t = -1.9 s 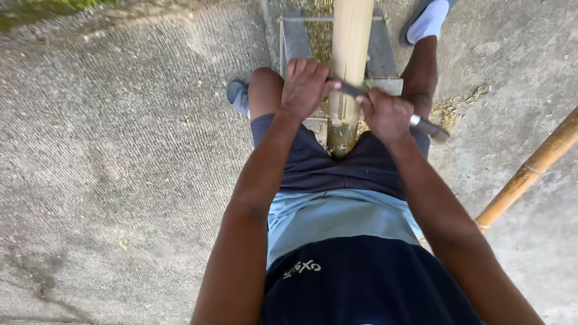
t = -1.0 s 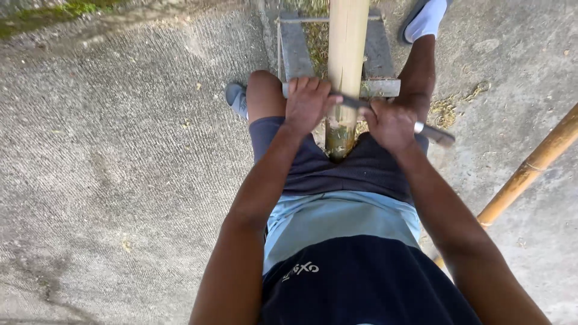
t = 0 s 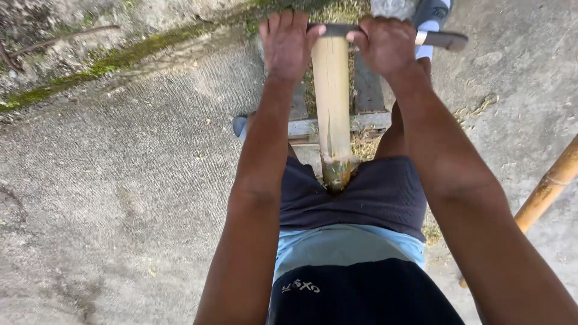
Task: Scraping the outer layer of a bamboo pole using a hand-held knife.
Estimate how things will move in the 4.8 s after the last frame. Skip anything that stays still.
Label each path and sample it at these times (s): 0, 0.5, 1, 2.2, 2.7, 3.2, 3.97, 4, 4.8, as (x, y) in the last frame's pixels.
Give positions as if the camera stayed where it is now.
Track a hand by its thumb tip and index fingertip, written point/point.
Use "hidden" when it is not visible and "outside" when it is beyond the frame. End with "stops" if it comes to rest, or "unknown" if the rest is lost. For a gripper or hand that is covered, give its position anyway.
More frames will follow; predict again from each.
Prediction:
long knife with dark handle: (352, 31) (350, 52) (353, 87) (358, 122) (357, 125) (357, 156) (355, 159) (357, 166) (338, 105)
left hand: (324, 29)/(304, 23) (327, 52)/(307, 41) (332, 87)/(314, 79) (338, 122)/(322, 115) (337, 125)/(319, 118) (341, 157)/(325, 149) (340, 159)/(325, 153) (341, 167)/(326, 161) (316, 101)/(302, 88)
right hand: (346, 33)/(367, 37) (348, 56)/(366, 57) (350, 91)/(369, 89) (356, 123)/(370, 126) (354, 128)/(369, 128) (358, 159)/(372, 160) (358, 159)/(374, 162) (359, 166)/(375, 168) (336, 111)/(354, 110)

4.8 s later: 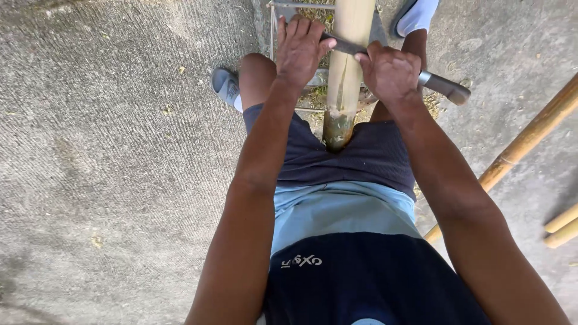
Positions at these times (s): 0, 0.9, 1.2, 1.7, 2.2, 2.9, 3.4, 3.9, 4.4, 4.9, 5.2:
long knife with dark handle: (358, 51) (354, 86) (358, 80) (355, 79) (353, 120) (356, 90) (364, 41) (360, 62) (363, 42) (366, 45) (363, 70)
left hand: (335, 42)/(320, 26) (338, 78)/(325, 62) (339, 72)/(328, 65) (337, 72)/(323, 64) (330, 109)/(325, 97) (339, 83)/(325, 74) (345, 33)/(329, 22) (338, 54)/(324, 41) (340, 38)/(325, 27) (344, 38)/(328, 24) (343, 66)/(328, 57)
right hand: (356, 56)/(374, 57) (360, 92)/(375, 94) (362, 87)/(376, 92) (358, 85)/(370, 92) (358, 119)/(368, 123) (359, 94)/(371, 102) (368, 46)/(380, 54) (363, 67)/(377, 69) (365, 46)/(384, 47) (368, 43)/(387, 51) (366, 74)/(384, 83)

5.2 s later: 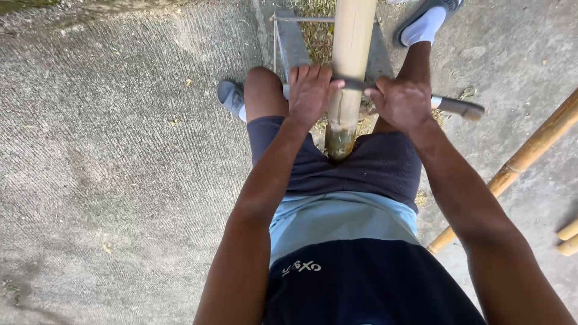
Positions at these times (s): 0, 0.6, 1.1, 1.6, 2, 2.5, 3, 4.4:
long knife with dark handle: (363, 86) (372, 38) (375, 11) (372, 63) (363, 121) (358, 92) (357, 93) (375, 8)
left hand: (344, 82)/(328, 73) (353, 37)/(336, 24) (355, 8)/outside (354, 63)/(336, 54) (343, 114)/(330, 102) (340, 84)/(325, 67) (338, 85)/(324, 69) (339, 14)/outside
right hand: (366, 90)/(385, 98) (378, 41)/(395, 52) (381, 20)/(401, 25) (375, 70)/(392, 75) (365, 125)/(378, 128) (359, 94)/(373, 104) (359, 99)/(375, 105) (382, 19)/(413, 24)

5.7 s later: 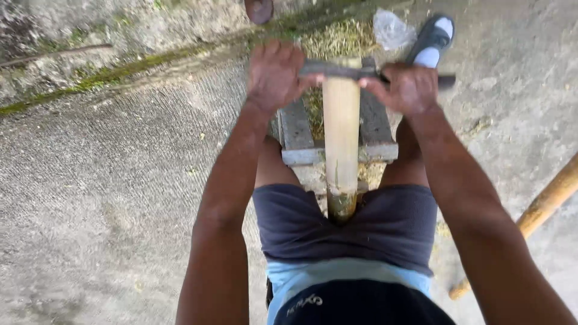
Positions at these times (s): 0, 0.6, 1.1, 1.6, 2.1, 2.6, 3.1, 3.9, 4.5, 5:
left hand: (324, 76)/(294, 60) (326, 80)/(302, 54) (330, 77)/(300, 56) (324, 75)/(298, 56) (324, 89)/(301, 72) (325, 73)/(303, 57) (321, 78)/(302, 59) (320, 74)/(302, 53) stops
right hand: (360, 87)/(388, 86) (363, 87)/(386, 91) (360, 84)/(382, 88) (363, 93)/(386, 96) (366, 89)/(397, 87) (366, 84)/(398, 80) (367, 84)/(399, 81) (365, 87)/(399, 80) (366, 86)/(395, 85) (361, 81)/(392, 83)

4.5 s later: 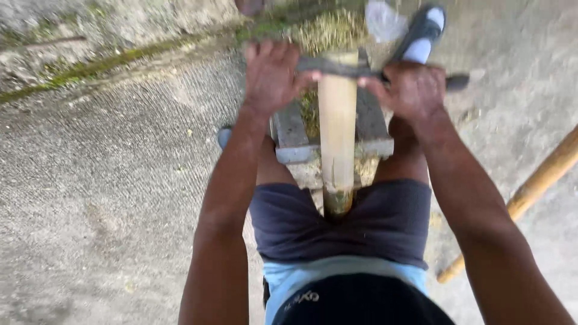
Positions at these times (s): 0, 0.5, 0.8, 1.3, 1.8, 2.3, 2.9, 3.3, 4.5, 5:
long knife with dark handle: (356, 72) (353, 78) (353, 79) (349, 77) (360, 105) (357, 167) (355, 153) (355, 158) (354, 168) (352, 167)
left hand: (318, 76)/(295, 52) (317, 77)/(298, 53) (322, 80)/(296, 51) (324, 72)/(302, 39) (326, 110)/(309, 81) (328, 172)/(305, 151) (327, 160)/(307, 150) (322, 159)/(308, 148) (328, 169)/(313, 163) (325, 169)/(313, 159)
right hand: (361, 91)/(390, 89) (357, 86)/(387, 87) (356, 90)/(384, 86) (355, 85)/(378, 86) (364, 117)/(389, 118) (358, 175)/(383, 173) (359, 160)/(380, 156) (354, 166)/(376, 161) (358, 174)/(372, 170) (354, 176)/(370, 175)

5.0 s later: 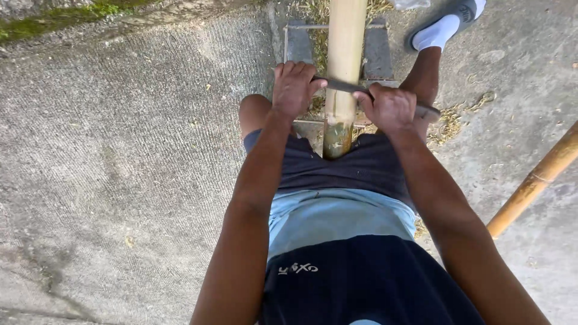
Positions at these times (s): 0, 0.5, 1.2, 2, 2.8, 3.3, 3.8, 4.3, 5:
long knife with dark handle: (352, 88) (352, 86) (357, 115) (351, 72) (350, 84) (353, 92) (354, 106) (366, 41) (357, 84)
left hand: (326, 87)/(316, 81) (329, 81)/(316, 74) (336, 113)/(326, 104) (337, 63)/(324, 40) (336, 78)/(322, 58) (339, 86)/(325, 68) (338, 97)/(318, 70) (337, 44)/(329, 36) (336, 89)/(327, 83)
right hand: (354, 97)/(370, 101) (355, 93)/(374, 97) (363, 122)/(378, 124) (351, 80)/(364, 80) (351, 91)/(365, 89) (353, 99)/(367, 101) (354, 111)/(366, 113) (367, 45)/(384, 44) (356, 90)/(373, 92)

